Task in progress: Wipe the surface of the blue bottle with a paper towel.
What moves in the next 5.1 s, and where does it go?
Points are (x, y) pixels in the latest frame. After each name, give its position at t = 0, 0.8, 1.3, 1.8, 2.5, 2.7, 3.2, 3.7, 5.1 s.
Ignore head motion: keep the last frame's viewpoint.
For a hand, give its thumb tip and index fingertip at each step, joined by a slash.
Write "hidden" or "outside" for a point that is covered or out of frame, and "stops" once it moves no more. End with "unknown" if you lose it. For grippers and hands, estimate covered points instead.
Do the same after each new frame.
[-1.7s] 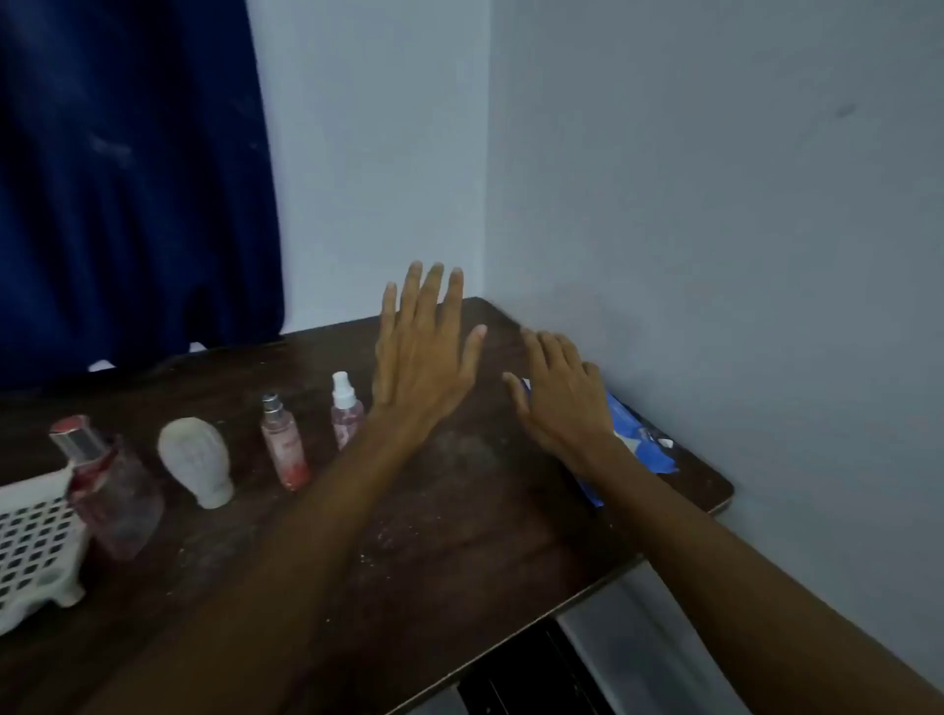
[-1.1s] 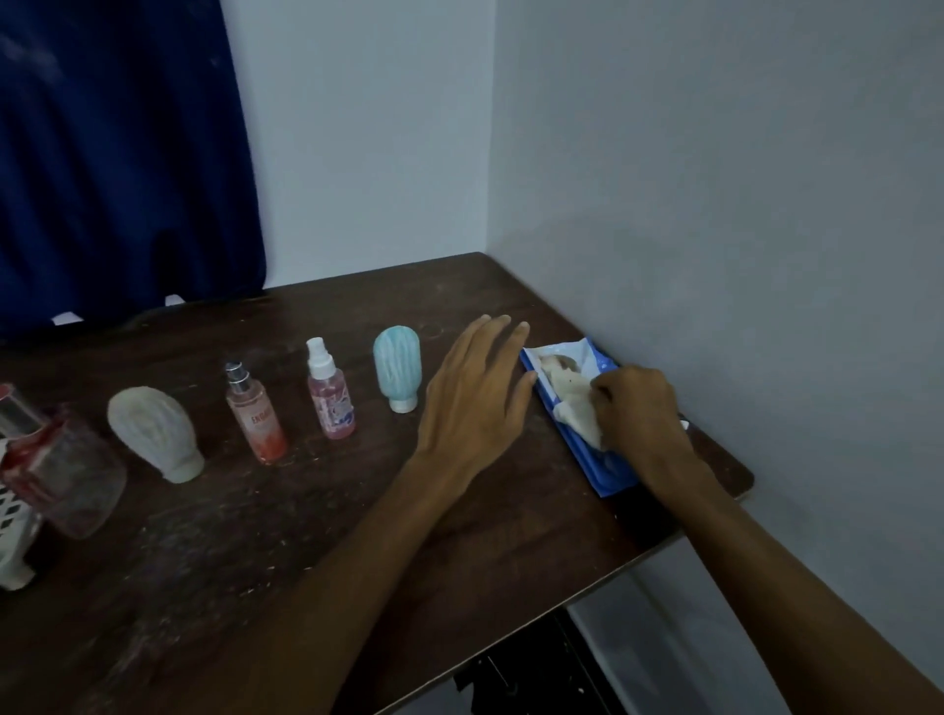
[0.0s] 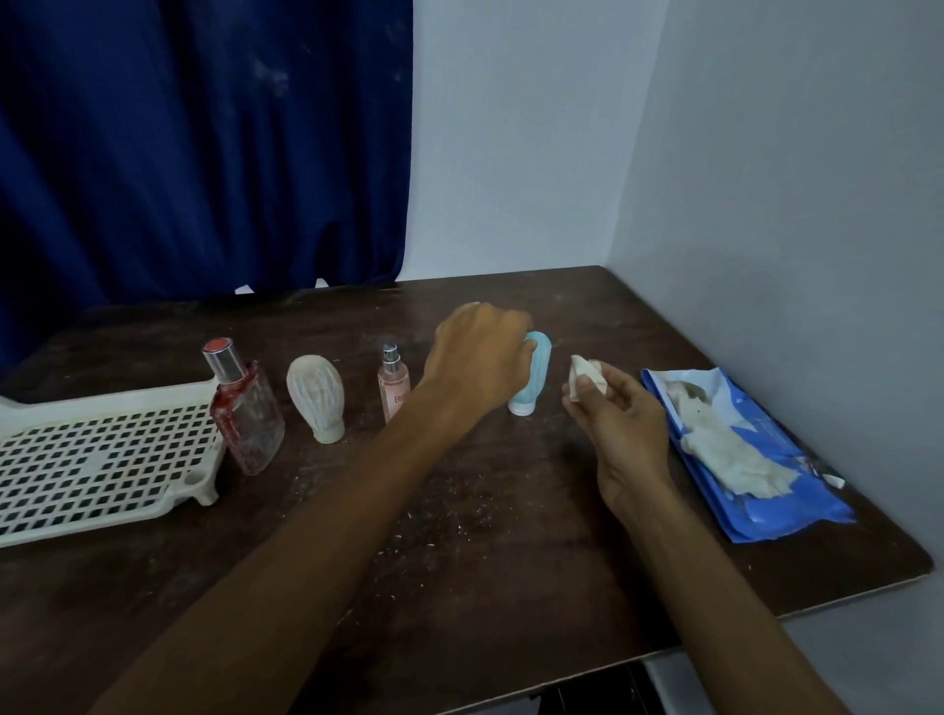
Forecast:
blue bottle with white cap: (533, 372) (563, 411) (522, 466) (403, 498) (362, 473) (356, 471) (345, 468) (348, 475) (339, 469)
small crumpled white paper towel: (586, 376) (610, 390) (565, 419) (444, 432) (397, 442) (394, 442) (373, 452) (383, 447) (370, 438)
left hand: (533, 332)/(524, 319) (558, 361)/(570, 358) (512, 415)/(510, 389) (378, 421)/(424, 397) (353, 404)/(415, 406) (349, 404)/(411, 406) (340, 400)/(398, 399) (332, 404)/(401, 399) (327, 398)/(393, 402)
right hand: (582, 378)/(598, 358) (596, 395)/(612, 379) (552, 426)/(567, 405) (433, 439)/(443, 416) (388, 448)/(392, 426) (387, 448)/(378, 419) (377, 437)/(371, 419) (365, 437)/(358, 422) (379, 432)/(369, 411)

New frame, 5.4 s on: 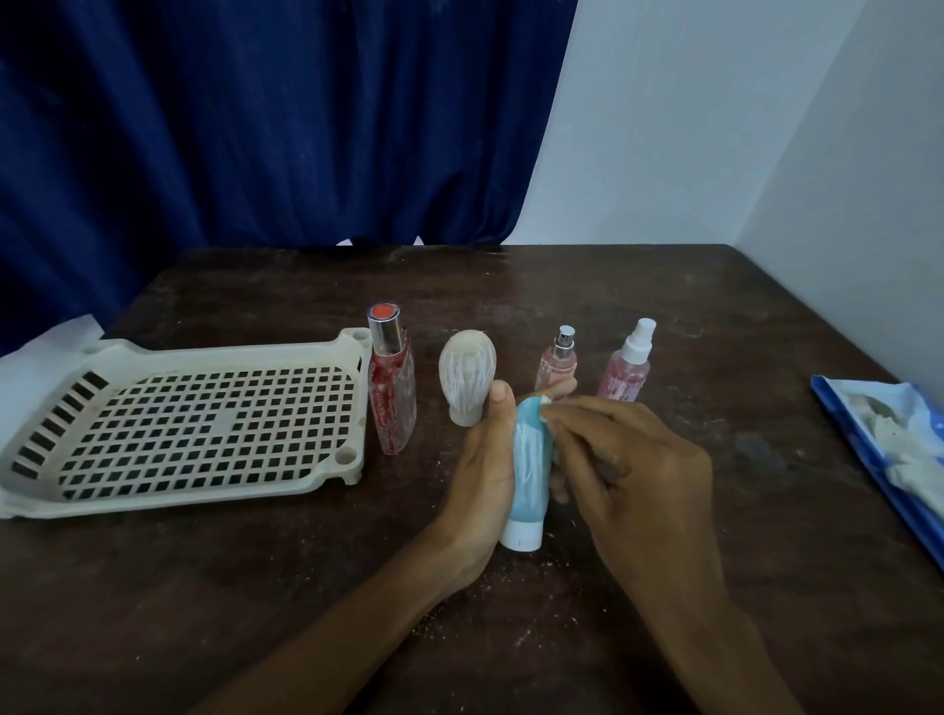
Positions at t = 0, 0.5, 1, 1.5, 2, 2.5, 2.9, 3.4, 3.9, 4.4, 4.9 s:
small crumpled white paper towel: (547, 404) (540, 411) (592, 443) (570, 433) (548, 424) (526, 414) (519, 426) (526, 451) (532, 475) (549, 506) (566, 537)
left hand: (499, 384)/(572, 391) (494, 382)/(574, 405) (504, 385)/(565, 460) (496, 383)/(561, 456) (497, 385)/(558, 472) (491, 384)/(577, 421) (488, 386)/(568, 431) (481, 384)/(574, 420) (530, 398)/(586, 411) (514, 392)/(580, 412) (513, 396)/(572, 409)
right hand: (567, 428)/(553, 404) (561, 440)/(548, 416) (572, 425)/(558, 404) (564, 416)/(548, 399) (558, 431)/(543, 403) (545, 446)/(536, 420) (534, 457)/(526, 432) (538, 476)/(528, 453) (543, 481)/(543, 449) (525, 496)/(519, 476) (533, 530)/(524, 511)

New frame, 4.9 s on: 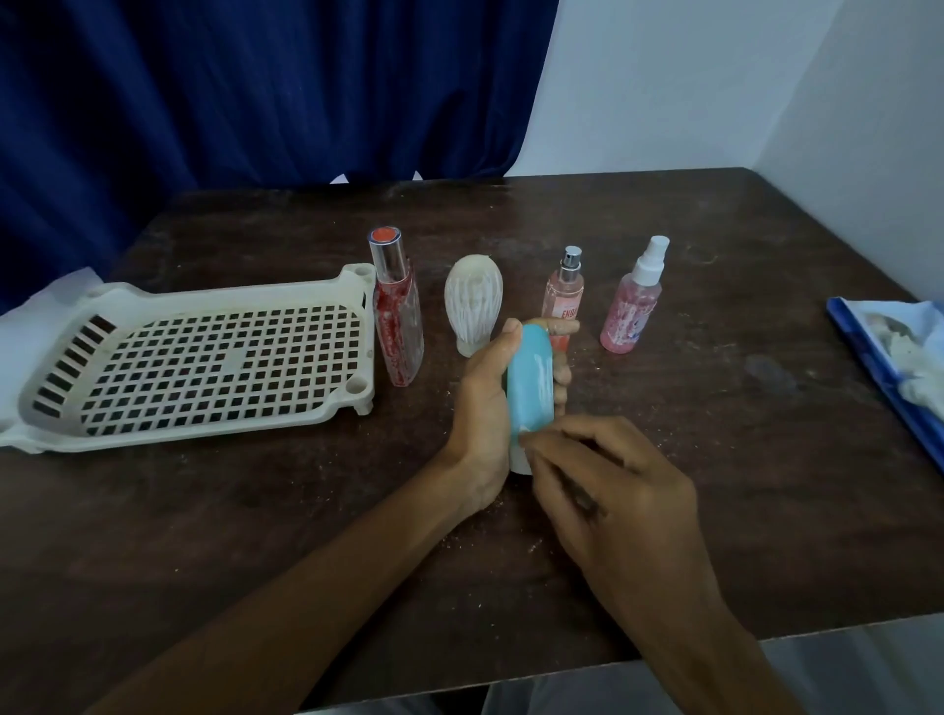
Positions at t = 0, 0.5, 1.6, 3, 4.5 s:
small crumpled white paper towel: (576, 452) (593, 481) hidden (533, 391) (531, 367)
left hand: (521, 319)/(582, 331) (513, 326)/(582, 334) (505, 329)/(569, 352) (509, 324)/(567, 353) (501, 327)/(558, 351)
right hand: (543, 447)/(534, 430) (560, 439)/(552, 419) (570, 441)/(558, 410) (560, 418)/(546, 392) (556, 398)/(544, 371)

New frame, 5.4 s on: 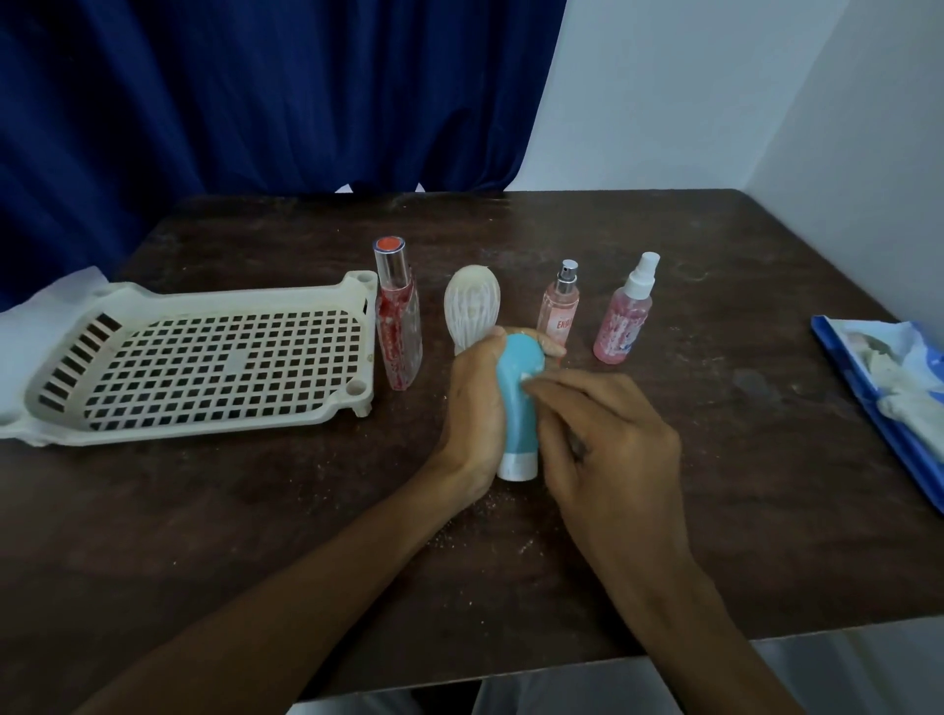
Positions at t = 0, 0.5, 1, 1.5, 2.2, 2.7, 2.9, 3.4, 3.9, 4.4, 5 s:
blue bottle with white cap: (518, 405) (508, 400) (511, 400) (494, 394) (509, 407) stops
small crumpled white paper towel: (527, 379) (501, 356) (522, 403) (520, 421) (539, 397) (525, 399) (540, 387) (535, 373) (533, 360) (531, 401) (526, 393)
left hand: (496, 332)/(551, 354) (495, 329)/(551, 350) (496, 329)/(551, 357) (477, 326)/(536, 350) (496, 333)/(553, 366) (495, 333)/(549, 362) (498, 337)/(546, 362) (495, 336)/(534, 357) (489, 327)/(544, 359) (483, 328)/(534, 357) (490, 333)/(545, 363)
right hand: (550, 406)/(539, 381) (529, 389)/(519, 357) (546, 428)/(536, 403) (543, 444)/(531, 420) (561, 419)/(546, 394) (545, 419)/(534, 395) (561, 411)/(549, 387) (560, 398)/(548, 375) (557, 386)/(543, 360) (554, 421)/(539, 402) (547, 418)/(533, 394)

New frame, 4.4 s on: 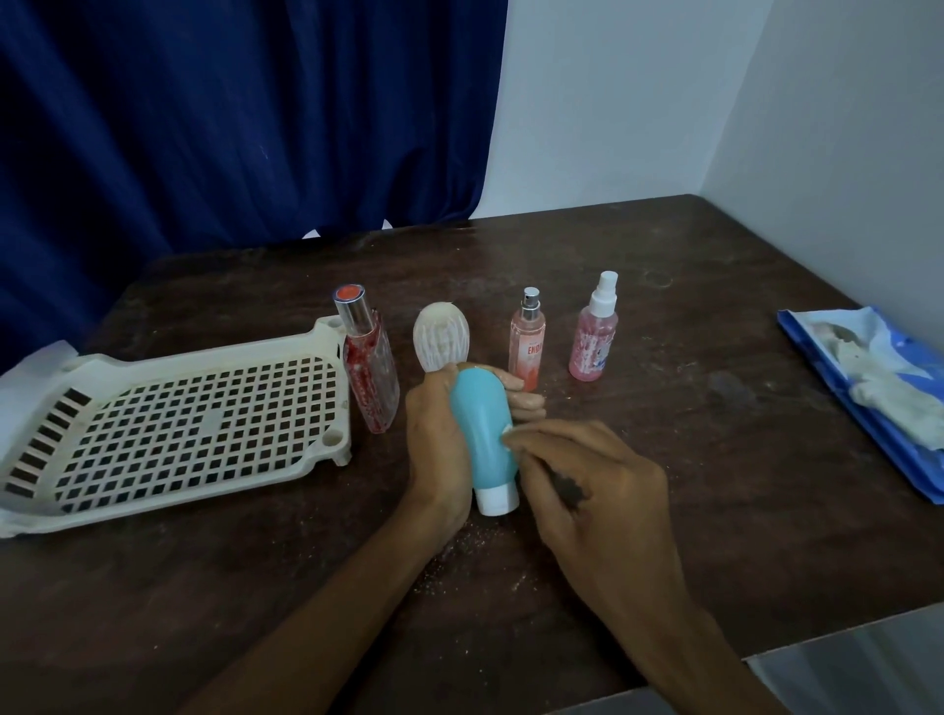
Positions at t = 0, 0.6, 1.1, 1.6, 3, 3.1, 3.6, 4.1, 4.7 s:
blue bottle with white cap: (485, 438) (488, 441) (492, 445) (495, 440) (541, 449) (539, 450) (530, 435) (511, 439) (516, 443)
small crumpled white paper towel: (507, 433) (501, 426) (520, 424) (541, 422) (569, 425) (567, 424) (577, 419) (565, 421) (560, 383)
left hand: (452, 365)/(508, 386) (459, 369)/(519, 391) (471, 368)/(505, 401) (475, 369)/(528, 383) (505, 382)/(563, 372) (509, 390)/(562, 370) (508, 374)/(554, 376) (502, 363)/(553, 369) (514, 359)/(558, 381)
right hand: (532, 451)/(515, 433) (524, 449)/(508, 427) (515, 380)/(494, 372) (564, 429)/(547, 412) (586, 446)/(579, 424) (583, 442)/(577, 422) (591, 432)/(583, 407) (547, 406)/(533, 384) (541, 370)/(543, 342)

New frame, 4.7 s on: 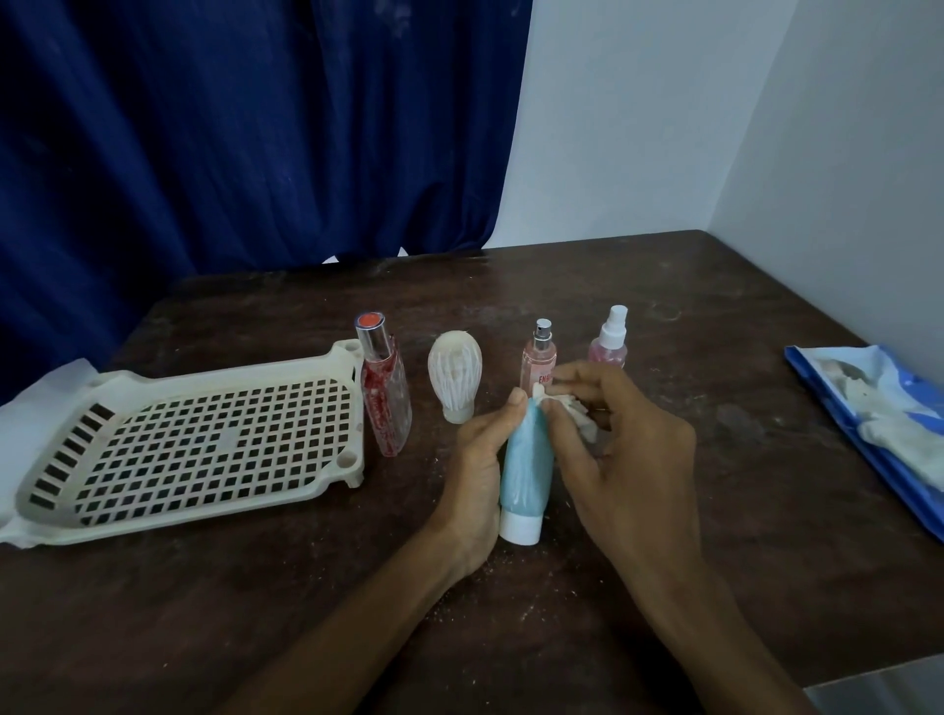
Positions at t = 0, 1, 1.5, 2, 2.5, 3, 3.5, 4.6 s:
small crumpled white paper towel: (571, 413) (576, 456) (570, 447) (571, 450) (571, 455) (576, 460) (583, 484) (563, 541)
left hand: (527, 388)/(569, 410) (514, 390)/(559, 389) (521, 398)/(561, 397) (516, 396)/(562, 399) (524, 396)/(566, 404) (529, 383)/(563, 383) (525, 389)/(559, 393) (513, 385)/(553, 404)
right hand: (553, 400)/(556, 373) (545, 433)/(533, 413) (549, 433)/(543, 418) (547, 440)/(555, 402) (542, 446)/(557, 402) (550, 446)/(546, 428) (557, 468)/(546, 450) (526, 500)/(515, 487)

